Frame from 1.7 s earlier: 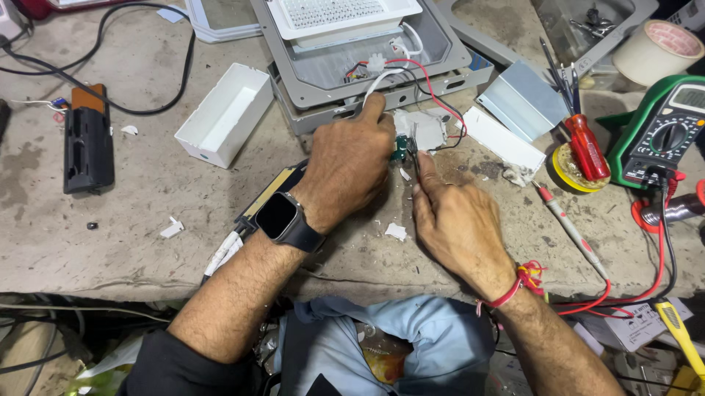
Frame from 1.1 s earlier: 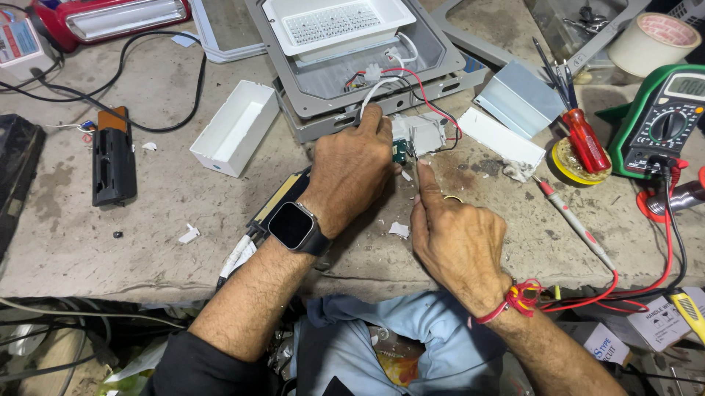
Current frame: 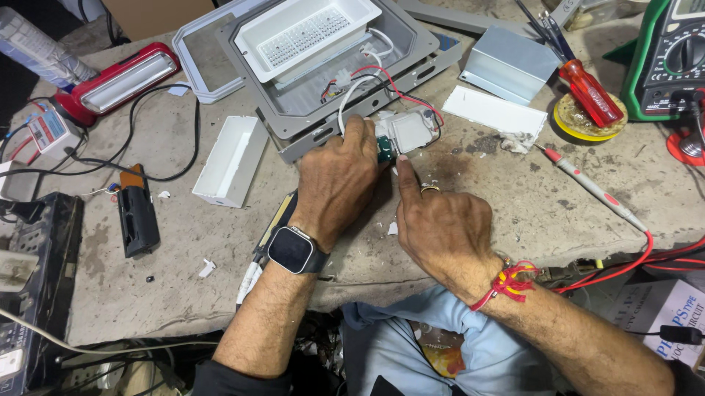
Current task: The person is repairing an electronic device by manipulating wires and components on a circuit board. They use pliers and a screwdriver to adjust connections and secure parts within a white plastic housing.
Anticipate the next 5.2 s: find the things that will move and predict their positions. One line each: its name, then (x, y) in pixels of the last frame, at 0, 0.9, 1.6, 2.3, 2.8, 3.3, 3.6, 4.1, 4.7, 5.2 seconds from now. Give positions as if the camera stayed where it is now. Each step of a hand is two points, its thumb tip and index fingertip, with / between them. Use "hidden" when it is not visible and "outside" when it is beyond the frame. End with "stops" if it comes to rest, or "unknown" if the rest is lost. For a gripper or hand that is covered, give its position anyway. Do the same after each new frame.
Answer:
red-handled blade tool: (398, 157) (393, 152) (397, 150) (397, 158) (399, 167) (419, 173) (422, 173) (418, 173) (501, 54) (416, 180)
left hand: (369, 152)/(363, 119) (361, 147)/(359, 122) (361, 150)/(359, 127) (357, 160)/(355, 139) (357, 160)/(356, 131) (361, 153)/(361, 126) (358, 153)/(360, 125) (360, 154)/(362, 127) (355, 161)/(357, 139) (380, 170)/(360, 131)
right hand: (406, 203)/(406, 160) (402, 206)/(401, 159) (411, 200)/(403, 154) (411, 204)/(408, 160) (414, 203)/(413, 168) (425, 183)/(425, 198) (428, 181)/(436, 206) (422, 182)/(426, 187) (502, 86)/(501, 66) (422, 191)/(417, 168)

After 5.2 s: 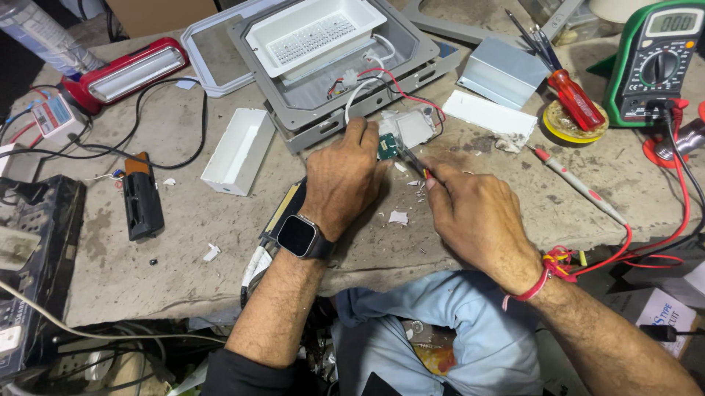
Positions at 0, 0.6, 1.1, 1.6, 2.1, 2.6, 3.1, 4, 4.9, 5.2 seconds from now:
red-handled blade tool: (425, 174) (424, 167) (517, 26) (458, 165) (409, 157) (401, 148) (404, 154) (404, 143) (400, 138) (437, 147)
left hand: (389, 165)/(372, 127) (365, 159)/(370, 129) (367, 154)/(371, 129) (365, 158)/(368, 136) (355, 155)/(361, 124) (362, 153)/(359, 133) (357, 150)/(360, 128) (365, 162)/(364, 130) (371, 165)/(371, 150) (366, 162)/(367, 147)
right hand: (431, 184)/(426, 163) (418, 175)/(426, 177) (487, 30)/(478, 60) (458, 176)/(460, 152) (418, 185)/(412, 157) (408, 188)/(406, 151) (410, 172)/(403, 146) (421, 177)/(415, 147) (412, 157)/(412, 136) (435, 162)/(427, 130)

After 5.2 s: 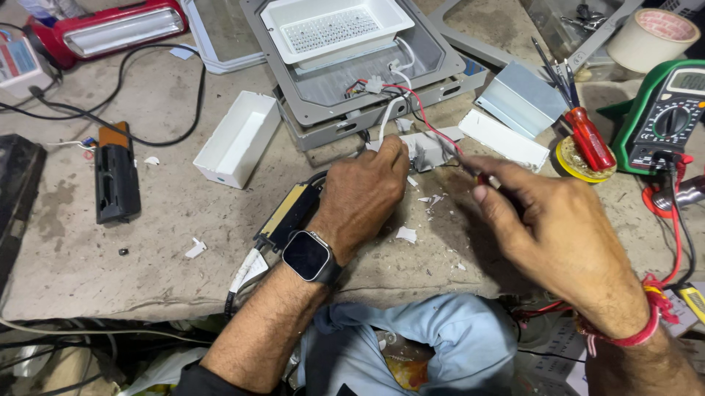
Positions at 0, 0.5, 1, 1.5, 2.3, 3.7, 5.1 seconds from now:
red-handled blade tool: (480, 178) (546, 112) (512, 34) (450, 64) (435, 68) (436, 74) (411, 114)
right hand: (478, 194)/(471, 159) (531, 120)/(550, 92) (514, 43)/(536, 20) (445, 64)/(463, 33) (435, 62)/(450, 41) (442, 61)/(444, 17) (406, 106)/(393, 71)

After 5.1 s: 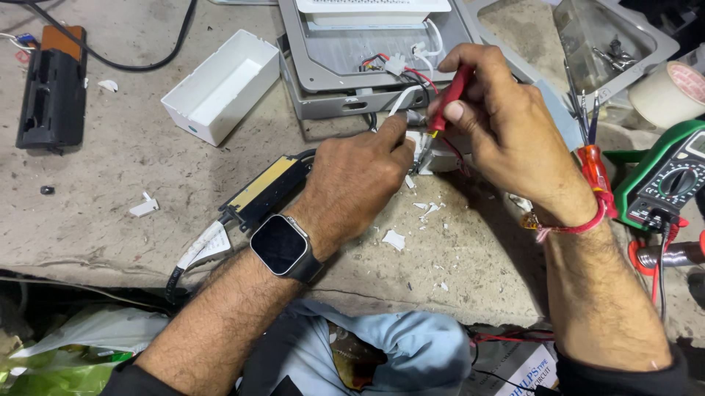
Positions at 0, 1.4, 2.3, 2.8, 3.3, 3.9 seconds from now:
red-handled blade tool: (443, 113) (494, 78) (538, 67) (498, 84) (494, 84) (460, 117)
right hand: (439, 101)/(439, 53) (508, 78)/(533, 40) (541, 65)/(581, 14) (517, 78)/(551, 23) (513, 74)/(542, 22) (477, 111)/(492, 67)

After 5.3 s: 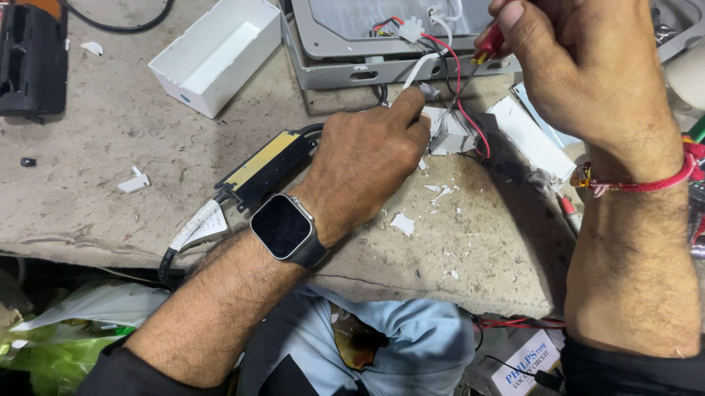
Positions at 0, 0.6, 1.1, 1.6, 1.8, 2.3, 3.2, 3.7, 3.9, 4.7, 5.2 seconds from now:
red-handled blade tool: (488, 46) (465, 53) (458, 56) (495, 56) (485, 60) (471, 56) (450, 53) (429, 82) (540, 77) (530, 236) (527, 244)
green circuit board in white potting: (448, 132) (448, 134) (450, 135) (442, 136) (444, 136) (444, 133) (450, 144) (452, 142) (454, 141) (466, 141) (476, 138)
left hand: (398, 141)/(414, 123) (398, 142)/(414, 126) (403, 143)/(420, 123) (390, 141)/(400, 135) (392, 142)/(399, 136) (396, 139)/(397, 138) (396, 151)/(407, 141) (397, 147)/(407, 142) (399, 141)/(414, 130) (414, 142)/(427, 115) (420, 143)/(436, 108)
right hand: (513, 7)/(514, 15) (478, 17)/(480, 34) (453, 18)/(475, 13) (516, 30)/(532, 4) (492, 47)/(511, 25) (467, 31)/(475, 27) (455, 9)/(448, 23) (421, 58)/(422, 60) (576, 51)/(580, 58) (529, 272)/(562, 273) (631, 252)/(650, 262)

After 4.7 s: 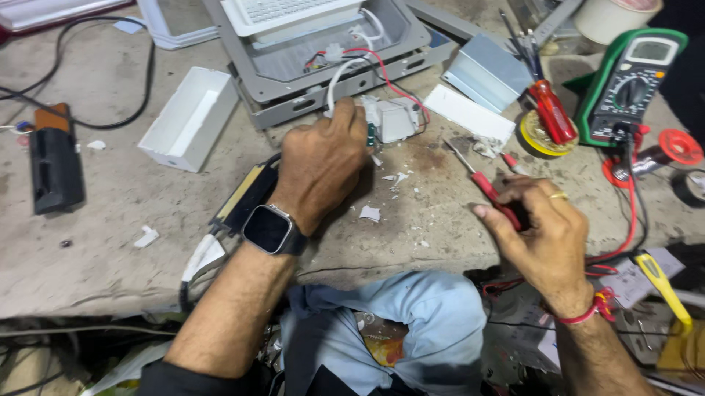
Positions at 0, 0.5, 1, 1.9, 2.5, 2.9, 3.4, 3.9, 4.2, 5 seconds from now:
green circuit board in white potting: (389, 122) (395, 118) (391, 116) (393, 128) (400, 132) (404, 126) (399, 128) (391, 132) (401, 133) (404, 134)
dark tweezers: (528, 56) (528, 56) (534, 55) (571, 93) (411, 159) (401, 142) (415, 136) (435, 122) (420, 160) (437, 164)
left hand: (349, 137)/(352, 113) (354, 135)/(357, 105) (352, 132)/(345, 113) (382, 164)/(359, 120) (389, 166)/(371, 121) (391, 162)/(374, 121) (389, 162)/(371, 119) (386, 164)/(368, 121) (387, 164)/(373, 120) (384, 166)/(376, 120)
right hand: (480, 210)/(504, 202) (560, 168)/(580, 171) (549, 78)/(576, 76) (553, 113)/(562, 101) (411, 177)/(425, 176) (401, 170)/(415, 166) (402, 150)/(411, 161) (418, 134)/(423, 140) (416, 173)/(428, 171) (428, 177)/(431, 166)

